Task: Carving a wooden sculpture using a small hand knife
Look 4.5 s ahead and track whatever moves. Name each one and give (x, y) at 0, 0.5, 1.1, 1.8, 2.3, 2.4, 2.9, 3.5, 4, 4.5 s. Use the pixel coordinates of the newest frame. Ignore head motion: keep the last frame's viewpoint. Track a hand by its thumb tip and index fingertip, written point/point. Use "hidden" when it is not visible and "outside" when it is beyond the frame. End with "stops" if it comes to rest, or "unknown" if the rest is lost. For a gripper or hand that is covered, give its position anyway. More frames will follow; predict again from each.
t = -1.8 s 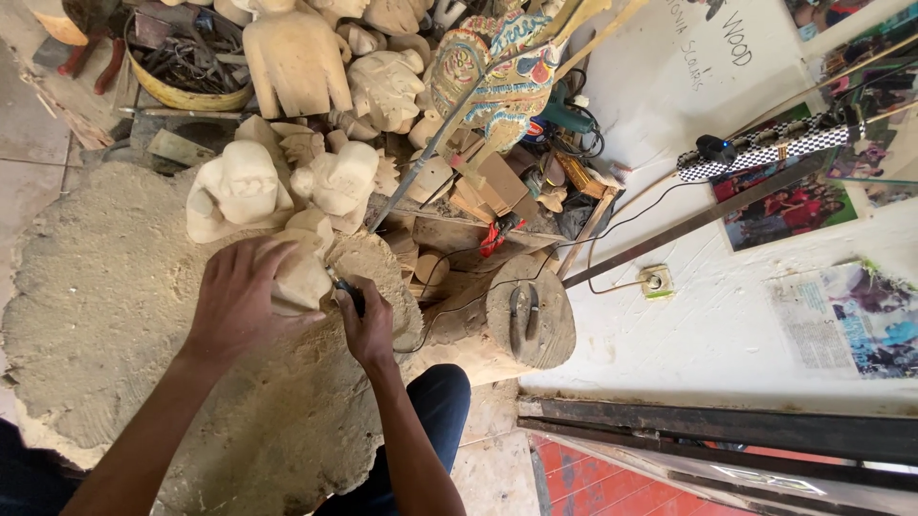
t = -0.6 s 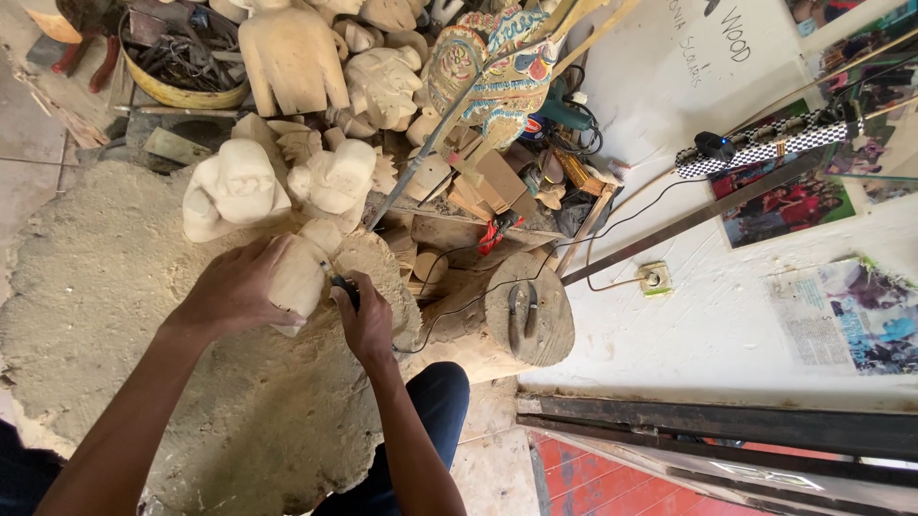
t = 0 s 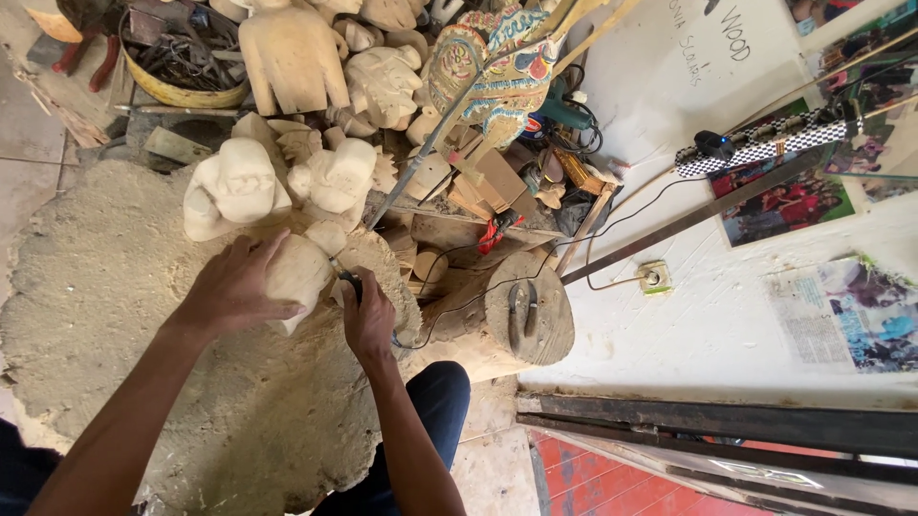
left hand: (302, 314)/(285, 230) (303, 314)/(290, 230) (307, 297)/(276, 228) (317, 316)/(310, 239) (315, 307)/(304, 242) (320, 302)/(306, 243) (314, 311)/(308, 234) (301, 294)/(300, 233) (307, 293)/(305, 234) (296, 248)/(285, 200)

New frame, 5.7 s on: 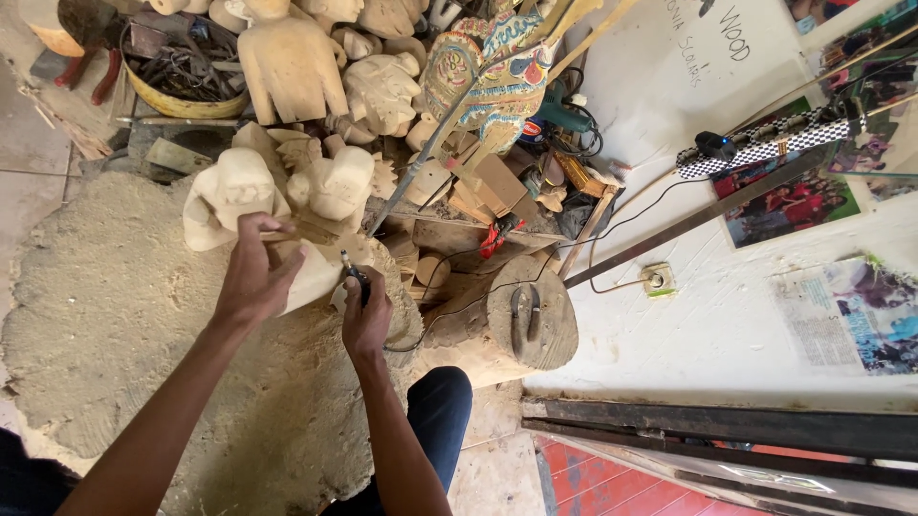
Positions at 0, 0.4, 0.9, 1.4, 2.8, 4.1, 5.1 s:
left hand: (304, 249)/(278, 229) (316, 245)/(308, 242) (321, 257)/(310, 247) (307, 256)/(296, 245) (310, 257)/(299, 245) stops

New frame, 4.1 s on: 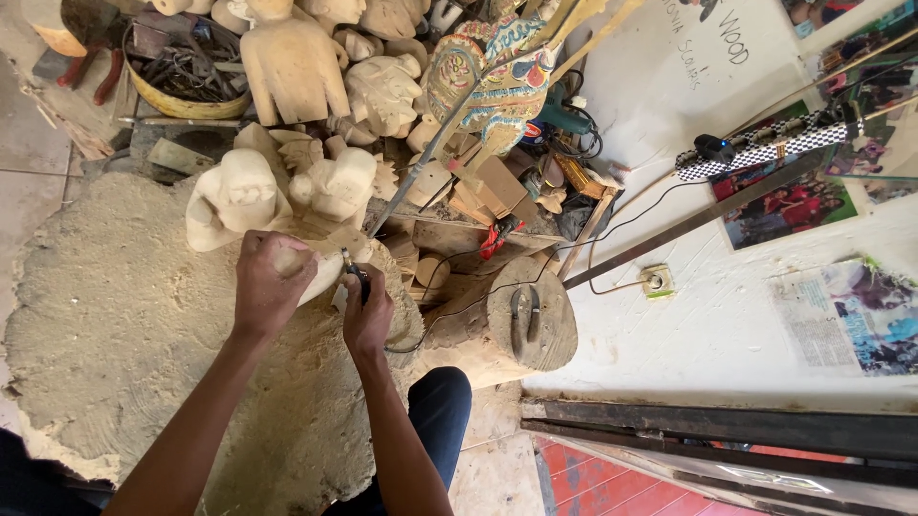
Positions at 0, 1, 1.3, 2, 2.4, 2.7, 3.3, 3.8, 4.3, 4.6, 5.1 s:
left hand: (313, 260)/(300, 250) (315, 258)/(300, 251) (311, 255)/(301, 249) (314, 255)/(301, 248) (321, 263)/(303, 252) (332, 290)/(311, 252) (321, 290)/(292, 243) (315, 293)/(292, 247) stops

